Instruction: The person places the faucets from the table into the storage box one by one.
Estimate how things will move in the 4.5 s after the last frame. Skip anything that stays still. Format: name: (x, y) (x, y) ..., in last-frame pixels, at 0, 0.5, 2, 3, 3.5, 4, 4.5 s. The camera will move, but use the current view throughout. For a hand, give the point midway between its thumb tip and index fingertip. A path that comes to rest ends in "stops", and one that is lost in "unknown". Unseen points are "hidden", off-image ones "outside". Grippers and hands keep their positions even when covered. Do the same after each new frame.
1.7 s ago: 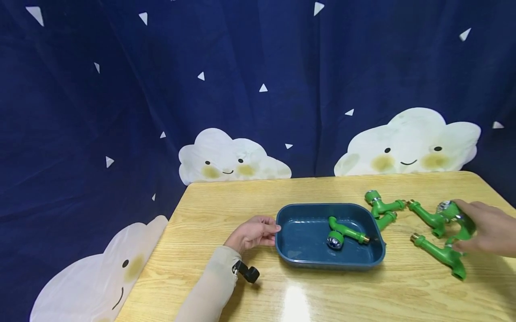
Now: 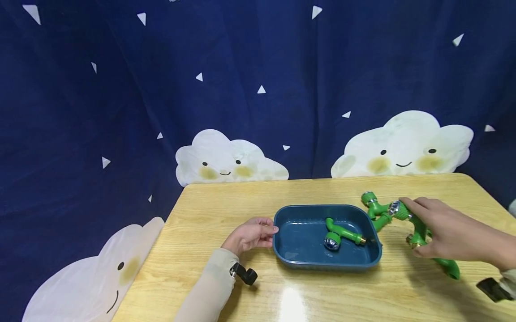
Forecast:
green faucet with brass tip: (412, 221) (392, 221) (352, 231) (325, 237) (313, 237) (305, 243) (303, 245)
right hand: (406, 224) (389, 223) (353, 233) (329, 237) (320, 236) (316, 243) (314, 244)

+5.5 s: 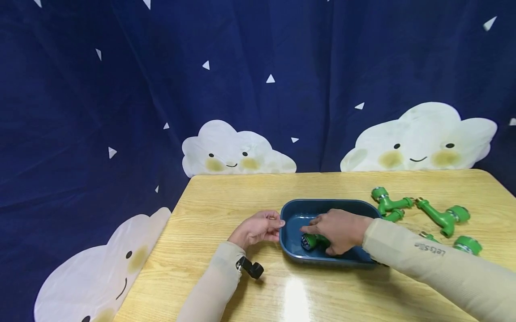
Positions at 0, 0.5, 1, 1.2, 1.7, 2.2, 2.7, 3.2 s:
right hand: (316, 242) (316, 230) (324, 217) (332, 213) (357, 203) (390, 200) (415, 186) (436, 183)

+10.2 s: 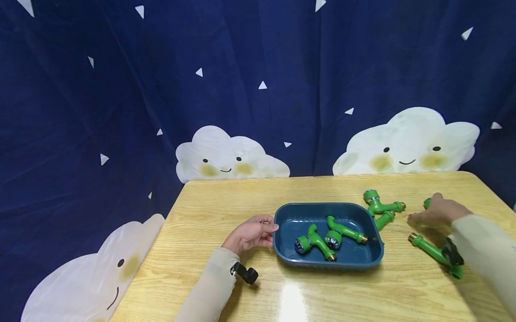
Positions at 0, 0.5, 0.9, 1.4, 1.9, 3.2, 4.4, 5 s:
green faucet with brass tip: hidden hidden (437, 204) (442, 197) (431, 193) (378, 205) (354, 217) (333, 225)

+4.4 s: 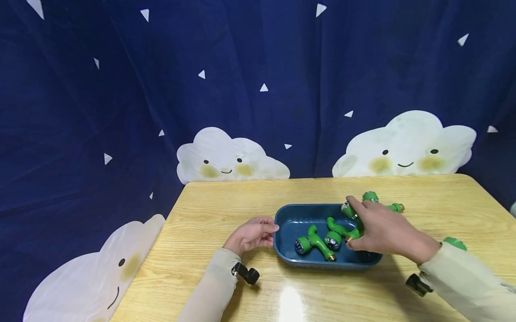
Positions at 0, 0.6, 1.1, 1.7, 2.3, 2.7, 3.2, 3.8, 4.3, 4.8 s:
green faucet with brass tip: (353, 217) (333, 225) (319, 232) (312, 230) (304, 230) (304, 230) (304, 232) (305, 231) (310, 232) (310, 232)
right hand: (348, 221) (330, 228) (316, 235) (308, 232) (302, 235) (304, 236) (305, 239) (307, 237) (314, 229) (336, 210)

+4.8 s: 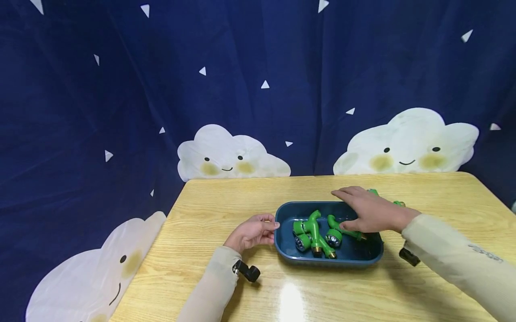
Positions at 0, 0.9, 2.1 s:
right hand: (337, 208) (375, 191) (376, 200)

